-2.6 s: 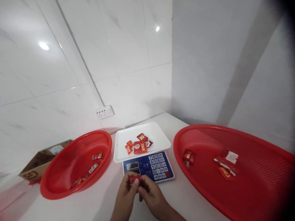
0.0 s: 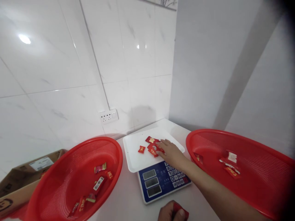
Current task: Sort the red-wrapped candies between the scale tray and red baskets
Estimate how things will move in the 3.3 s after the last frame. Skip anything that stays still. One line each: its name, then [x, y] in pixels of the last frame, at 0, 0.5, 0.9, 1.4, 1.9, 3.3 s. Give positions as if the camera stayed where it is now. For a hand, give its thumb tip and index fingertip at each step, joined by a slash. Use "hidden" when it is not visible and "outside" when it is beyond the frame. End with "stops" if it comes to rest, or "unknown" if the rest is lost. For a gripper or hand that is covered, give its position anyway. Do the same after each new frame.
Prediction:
red candy with black-and-white picture: hidden hidden hidden [172, 202] [177, 199] [171, 194]
orange-red candy with yellow lettering: [153, 152] [148, 160] stops
right hand: [157, 152]/[155, 146] [147, 150]/[147, 143] [168, 176]/[161, 170] [181, 201]/[172, 198] [183, 195]/[184, 208] [174, 198]/[175, 206]

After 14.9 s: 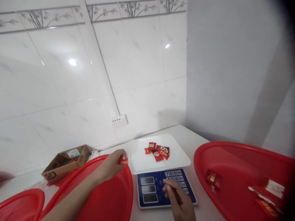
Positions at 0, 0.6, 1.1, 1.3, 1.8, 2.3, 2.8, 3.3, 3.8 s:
red candy with black-and-white picture: [176, 195] [172, 194] [176, 195] [176, 196] [173, 194] [175, 194] [172, 195] [175, 195] [159, 203]
small orange-red candy: [147, 150] [150, 150] [118, 163] [78, 204] stops
orange-red candy with yellow lettering: [124, 161] [116, 178] [109, 194] [109, 194] [109, 194] [109, 194] hidden hidden hidden
dark red candy with gold label: [152, 145] [152, 145] [152, 145] [152, 145] [154, 146] [128, 157] [116, 182] [100, 217] hidden
red candy with round white logo: [157, 155] [157, 155] [157, 155] [157, 155] [157, 155] [157, 155] [159, 157] [146, 157] hidden
left hand: [121, 164]/[125, 162] [152, 154]/[153, 148] [116, 158]/[120, 154] [114, 163]/[119, 160] [158, 148]/[157, 148] [123, 165]/[129, 163] [152, 161]/[160, 158] [141, 158]/[146, 159] [128, 210]/[135, 187]
right hand: [167, 188]/[163, 182] [165, 189]/[161, 182] [168, 188]/[163, 182] [167, 188]/[162, 183] [166, 187]/[162, 181] [168, 186]/[163, 181] [165, 188]/[161, 182] [168, 187]/[163, 181] [160, 197]/[155, 182]

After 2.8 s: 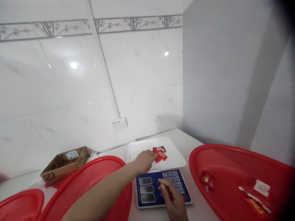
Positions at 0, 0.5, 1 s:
red candy with black-and-white picture: [169, 193] [171, 192] [156, 199]
dark red candy with gold label: [116, 181] [101, 213] hidden
red candy with round white logo: [157, 158] [145, 158] hidden
left hand: [151, 162]/[158, 159] [140, 159]/[144, 160] [129, 204]/[134, 185]
right hand: [162, 185]/[158, 181] [164, 185]/[161, 180] [157, 193]/[153, 180]

